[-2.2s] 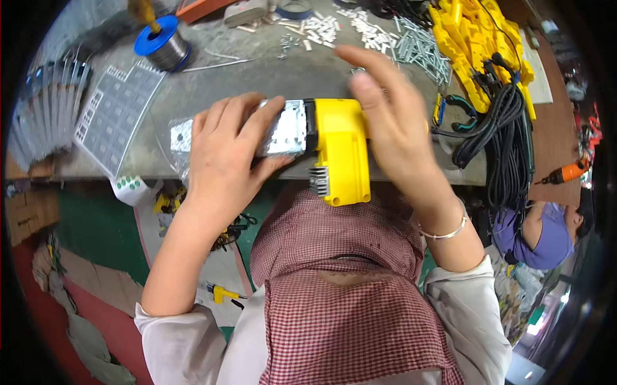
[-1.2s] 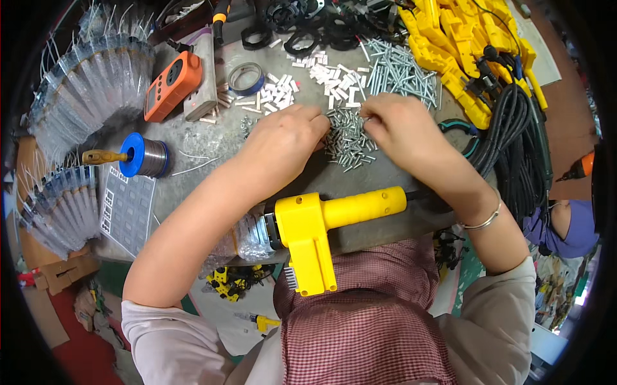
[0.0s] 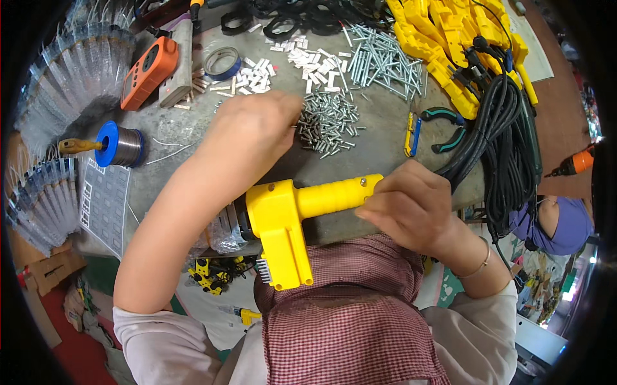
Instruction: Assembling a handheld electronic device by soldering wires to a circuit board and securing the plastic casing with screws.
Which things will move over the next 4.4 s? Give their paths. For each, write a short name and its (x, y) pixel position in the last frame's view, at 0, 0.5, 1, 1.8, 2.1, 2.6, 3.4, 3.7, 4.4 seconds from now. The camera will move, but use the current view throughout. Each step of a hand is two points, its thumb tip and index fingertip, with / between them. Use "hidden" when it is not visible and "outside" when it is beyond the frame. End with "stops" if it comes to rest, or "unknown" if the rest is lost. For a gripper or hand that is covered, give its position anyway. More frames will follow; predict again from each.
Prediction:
yellow pipe welding tool with metal plate and black cord: (275, 208) (274, 210) (274, 210) (282, 209) (281, 202) (269, 201) (293, 222) (293, 222) (285, 220)
dark green electric screwdriver: (531, 140) (531, 140) (531, 140) (531, 140) (531, 140) (531, 140) (531, 140) (531, 140) (531, 116)
long silver screw: hidden hidden hidden hidden hidden hidden (348, 207) (323, 222) hidden
left hand: (284, 130)/(285, 119) (273, 303)/(271, 292) (280, 298)/(273, 289) (266, 237)/(281, 215) (343, 210)/(362, 169) (353, 202)/(369, 177) (286, 160)/(289, 124) (300, 187)/(333, 173) (271, 184)/(290, 175)
right hand: (366, 210)/(372, 201) (358, 213)/(367, 201) (379, 137)/(383, 124) (312, 293)/(321, 278) (419, 120)/(423, 114) (401, 91)/(398, 87) (347, 205)/(344, 171) (336, 224)/(336, 207) (534, 137)/(544, 123)

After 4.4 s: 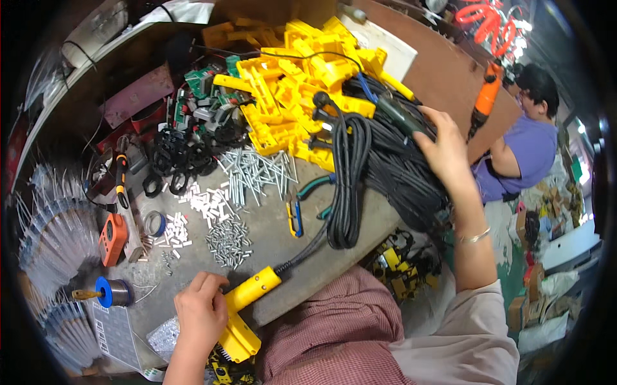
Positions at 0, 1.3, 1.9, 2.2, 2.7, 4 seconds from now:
yellow pipe welding tool with metal plate and black cord: (228, 313) (225, 310) (222, 308) (219, 308) (232, 300) (196, 305)
dark green electric screwdriver: (405, 117) (257, 260) (268, 278) (263, 280) (167, 305) (228, 363)
left hand: (213, 292)/(221, 283) (270, 294)/(259, 282) (268, 295)/(258, 284) (272, 307)/(259, 283) (266, 335)/(263, 315) (239, 312)/(234, 304)
right hand: (422, 132)/(424, 110) (250, 307)/(233, 235) (270, 330)/(247, 250) (274, 340)/(238, 254) (148, 357)/(135, 281) (211, 375)/(187, 371)

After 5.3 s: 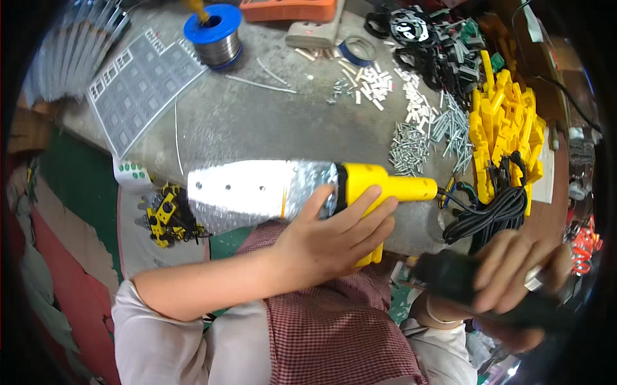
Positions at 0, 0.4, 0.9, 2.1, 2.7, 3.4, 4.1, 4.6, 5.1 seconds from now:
yellow pipe welding tool with metal plate and black cord: (364, 185) (362, 204) (357, 202) (354, 212) (346, 206) (353, 207) (363, 205) (324, 222) (343, 223)
dark green electric screwdriver: (487, 294) (475, 197) (467, 192) (458, 182) (463, 223) (460, 221) (455, 222) (468, 215) (488, 228)
left hand: (360, 251)/(380, 223) (327, 243)/(328, 172) (326, 241)/(328, 172) (316, 252)/(332, 183) (313, 238)/(315, 175) (322, 241)/(319, 179) (321, 237)/(331, 174) (298, 208)/(303, 190) (294, 216)/(313, 177)
right hand: (525, 347)/(559, 255) (507, 195)/(496, 177) (497, 195)/(485, 176) (499, 184)/(485, 174) (495, 226)/(482, 206) (491, 227)/(480, 211) (497, 226)/(486, 212) (506, 211)/(493, 197) (532, 212)/(518, 195)

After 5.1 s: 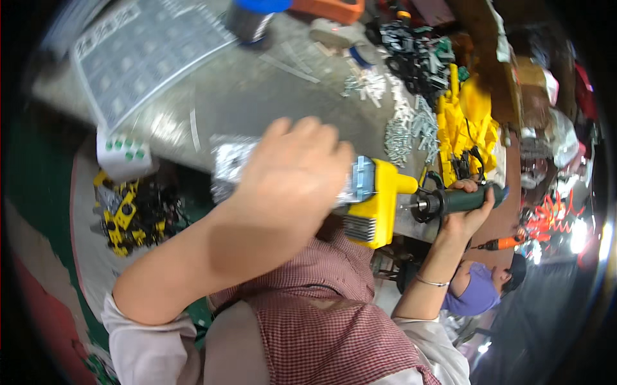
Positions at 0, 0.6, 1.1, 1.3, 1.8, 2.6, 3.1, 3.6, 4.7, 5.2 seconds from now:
yellow pipe welding tool with metal plate and black cord: (381, 188) (347, 180) (357, 175) (375, 178) (466, 210) (466, 210) (317, 187) (302, 196) (293, 212) (292, 212)
dark green electric screwdriver: (458, 200) (474, 197) (475, 210) stops
orange pneumatic drill with coiled hose: (503, 244) (503, 244) (505, 239) (514, 237) (488, 200) (478, 185) (457, 168) (439, 181) (436, 187) (438, 189)
left hand: (319, 192)/(341, 154) (312, 199)/(328, 151) (323, 173)/(348, 134) (341, 164)/(373, 142) (472, 203)/(488, 192) (482, 164)/(489, 158) (329, 219)/(331, 154) (330, 218)/(321, 156) (327, 225)/(317, 162) (325, 226)/(316, 161)
right hand: (491, 188)/(477, 176) (466, 207)/(476, 200) (497, 234)/(512, 244) (508, 234)/(522, 244) (497, 202)/(481, 183) (464, 173)/(461, 158) (466, 158)/(457, 150) (454, 170)/(439, 161) (450, 172)/(434, 167) (452, 176)/(436, 170)

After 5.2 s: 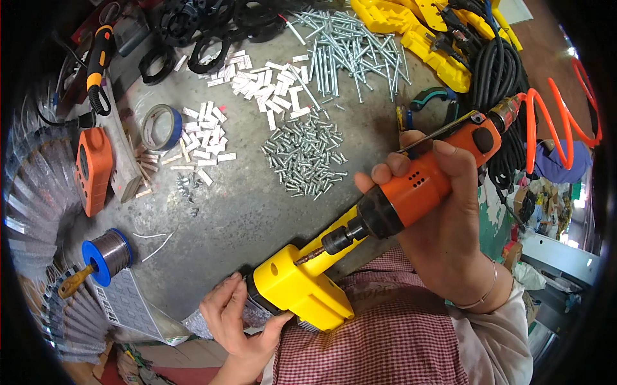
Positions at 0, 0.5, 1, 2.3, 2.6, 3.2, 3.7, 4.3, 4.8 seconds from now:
yellow pipe welding tool with metal plate and black cord: (287, 279) (281, 279) (276, 281) (304, 279) (313, 276) (299, 272) (282, 275) (288, 286) outside
orange pneumatic drill with coiled hose: (429, 178) (419, 181) (413, 179) (424, 164) (431, 156) (473, 127) hidden hidden (570, 102)
left hand: (295, 312)/(241, 284) (291, 310)/(236, 283) (286, 311)/(232, 283) (299, 314)/(251, 284) (302, 314)/(262, 285) (302, 298)/(239, 269) (276, 298)/(236, 276) (383, 227)/(383, 177) unknown
right hand: (447, 136)/(410, 137) (445, 137)/(407, 137) (438, 134)/(394, 142) (407, 118)/(387, 141) (415, 113)/(396, 133) (491, 83)/(459, 82) unknown

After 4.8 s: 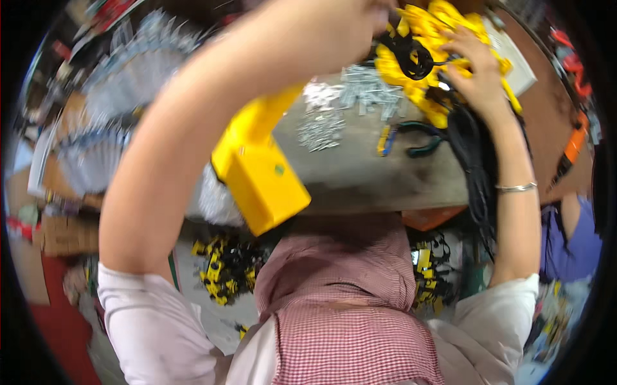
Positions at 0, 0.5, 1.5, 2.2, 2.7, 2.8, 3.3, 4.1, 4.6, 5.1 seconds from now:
yellow pipe welding tool with metal plate and black cord: (249, 162) (220, 294) (215, 340) hidden hidden hidden hidden hidden hidden hidden
bubble-wrapped metal heating plate with two white wires: hidden hidden hidden hidden (65, 175) (71, 173) (64, 146) (267, 201) (265, 195) (274, 190)
black plastic ring collar: hidden hidden hidden hidden hidden hidden hidden (289, 70) (351, 160) (311, 185)
right hand: (447, 72)/(436, 32) (140, 133)/(128, 122) (227, 242)/(227, 239) (246, 245)/(242, 235) (291, 243)/(282, 229) (315, 236)/(308, 222) (334, 199)/(331, 189) (298, 73)/(295, 70) (365, 170)/(367, 154) (319, 193)/(318, 180)

